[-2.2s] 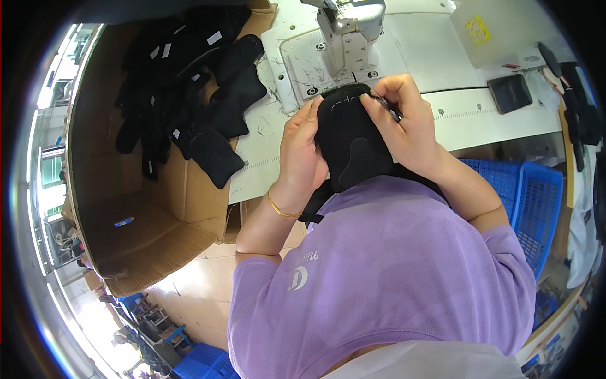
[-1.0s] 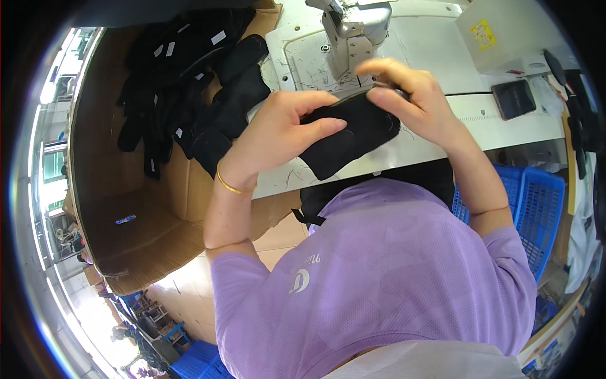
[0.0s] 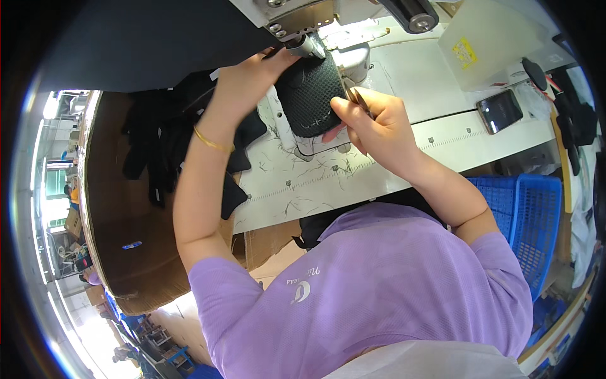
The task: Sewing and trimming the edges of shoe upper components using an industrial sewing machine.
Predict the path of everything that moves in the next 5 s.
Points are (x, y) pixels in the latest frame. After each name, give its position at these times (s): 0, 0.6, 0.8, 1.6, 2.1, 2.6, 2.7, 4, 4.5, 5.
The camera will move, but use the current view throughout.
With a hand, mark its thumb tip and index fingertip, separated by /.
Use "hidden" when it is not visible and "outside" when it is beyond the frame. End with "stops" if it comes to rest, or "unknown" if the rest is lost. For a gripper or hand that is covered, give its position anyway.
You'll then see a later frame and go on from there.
black fabric shoe tongue: (310, 92) (304, 77) (301, 71) (293, 89) (287, 63) (294, 61) (295, 63) (317, 140) (337, 158) hidden
black fabric shoe tongue: (252, 127) (252, 127) (252, 127) (252, 127) (252, 127) (252, 127) (252, 127) (252, 127) (252, 127) (223, 126)
metal thread snips: (360, 102) (355, 77) (354, 75) (369, 66) (372, 67) (374, 80) (373, 87) (359, 127) (368, 137) (409, 63)
left hand: (298, 54)/(287, 47) (291, 87)/(311, 69) (292, 78)/(311, 58) (326, 116)/(323, 102) (329, 89)/(328, 74) (313, 85)/(315, 68) (306, 78)/(312, 62) (300, 120)/(310, 111) (325, 135)/(326, 128) (246, 116)/(233, 101)
right hand: (337, 101)/(342, 119) (332, 80)/(330, 107) (329, 77)/(328, 103) (340, 74)/(345, 104) (345, 69)/(347, 103) (352, 75)/(341, 98) (355, 79)/(336, 98) (357, 115)/(349, 132) (356, 140)/(355, 142) (385, 68)/(391, 76)

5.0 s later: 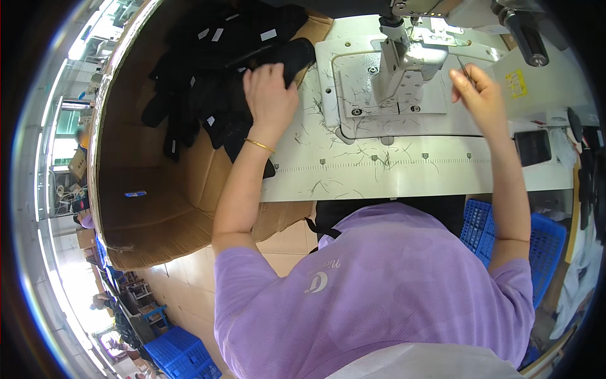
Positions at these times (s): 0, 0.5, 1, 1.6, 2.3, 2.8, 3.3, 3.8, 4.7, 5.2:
black fabric shoe tongue: (268, 87) (370, 108) (387, 76) (401, 61) (392, 57) (388, 53) (399, 51) (385, 36) (372, 145) (375, 130)
metal thread snips: (469, 78) (431, 123) (442, 97) (437, 103) (432, 74) (438, 72) (446, 71) (446, 72) (399, 120) (393, 173)
left hand: (291, 84)/(281, 66) (347, 50)/(364, 61) (367, 31)/(373, 29) (360, 82)/(385, 69) (358, 64)/(382, 45) (392, 85)/(378, 63) (399, 97)/(413, 80) (400, 83)/(408, 68) (361, 115)/(364, 111) (363, 94)/(373, 94)
right hand: (446, 75)/(448, 84) (401, 124)/(398, 136) (418, 85)/(405, 103) (413, 93)/(409, 123) (408, 67)/(398, 93) (413, 65)/(406, 96) (418, 65)/(415, 97) (421, 67)/(414, 96) (390, 123)/(402, 116) (388, 163)/(397, 143)

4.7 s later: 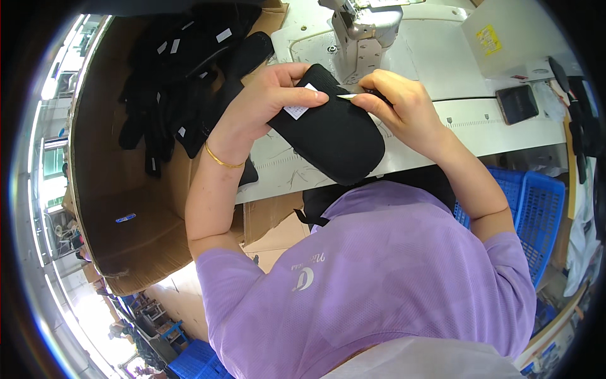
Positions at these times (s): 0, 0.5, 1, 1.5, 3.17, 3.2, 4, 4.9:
black fabric shoe tongue: (329, 126) (325, 111) (344, 113) (424, 52) hidden hidden hidden hidden
black fabric shoe tongue: (247, 54) (247, 54) (247, 54) (251, 53) (338, 42) (339, 43) (309, 27) (318, 32)
metal thread snips: (365, 95) (365, 151) (373, 90) (455, 39) (391, 69) (392, 69) (392, 38) (401, 31)
left hand: (322, 96)/(325, 92) (320, 74)/(333, 72) (317, 90)/(326, 86) (259, 67)/(249, 58) (311, 26)/outside (314, 38)/(308, 9) (312, 47)/(333, 23) (357, 73)/(367, 55)
right hand: (355, 99)/(368, 90) (359, 141)/(365, 119) (375, 85)/(366, 97) (433, 42)/(433, 50) (364, 67)/(370, 92) (365, 66)/(370, 92) (363, 33)/(359, 64) (370, 32)/(374, 68)

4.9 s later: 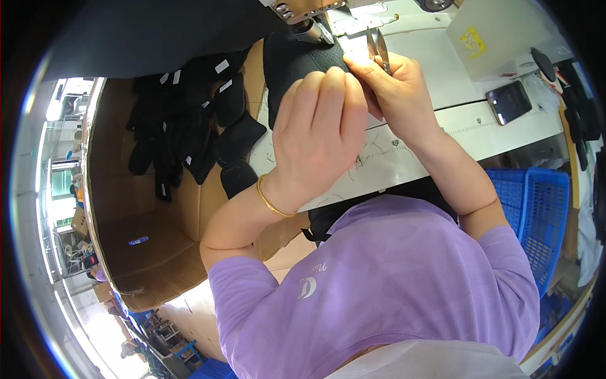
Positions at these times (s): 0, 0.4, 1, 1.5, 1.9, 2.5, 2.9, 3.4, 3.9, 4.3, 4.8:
black fabric shoe tongue: (298, 68) (285, 52) (294, 50) (324, 145) (332, 112) (331, 139) (432, 94) hidden hidden hidden hidden
black fabric shoe tongue: (239, 178) (239, 178) (239, 178) (239, 178) (239, 178) (239, 178) (238, 180) (318, 147) (310, 90) (308, 78) (310, 69)
metal thread snips: (379, 52) (376, 50) (369, 104) (352, 114) (381, 117) (360, 109) (448, 66) (370, 112) (396, 89) (373, 93) (374, 79)
left hand: (341, 99)/(348, 82) (336, 75)/(338, 66) (304, 68)/(310, 48) (308, 119)/(322, 105) (301, 95)/(318, 93) (312, 110)/(326, 107) (261, 175)/(227, 164) (331, 172)/(325, 116) (297, 44)/(309, 37) (278, 34)/(283, 30) (304, 84)/(323, 67)
right hand: (350, 58)/(358, 92) (350, 58)/(358, 93) (359, 87)/(338, 107) (346, 123)/(354, 109) (357, 129)/(358, 119) (364, 115)/(358, 118) (432, 72)/(429, 75) (362, 112)/(359, 103) (367, 89)/(355, 93) (350, 86)/(354, 110) (349, 76)/(354, 107)

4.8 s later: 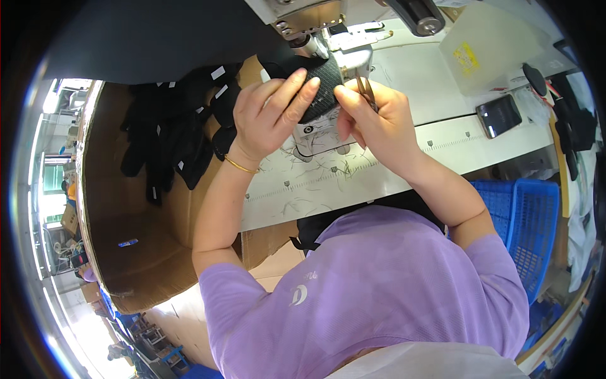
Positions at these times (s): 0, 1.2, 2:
black fabric shoe tongue: (305, 83) (298, 85) (277, 69)
metal thread snips: (366, 94) (374, 71) (375, 70)
left hand: (298, 95)/(318, 80) (331, 115)/(334, 102) (332, 91)/(333, 76)
right hand: (342, 91)/(346, 120) (346, 75)/(350, 109) (347, 72)/(346, 104)

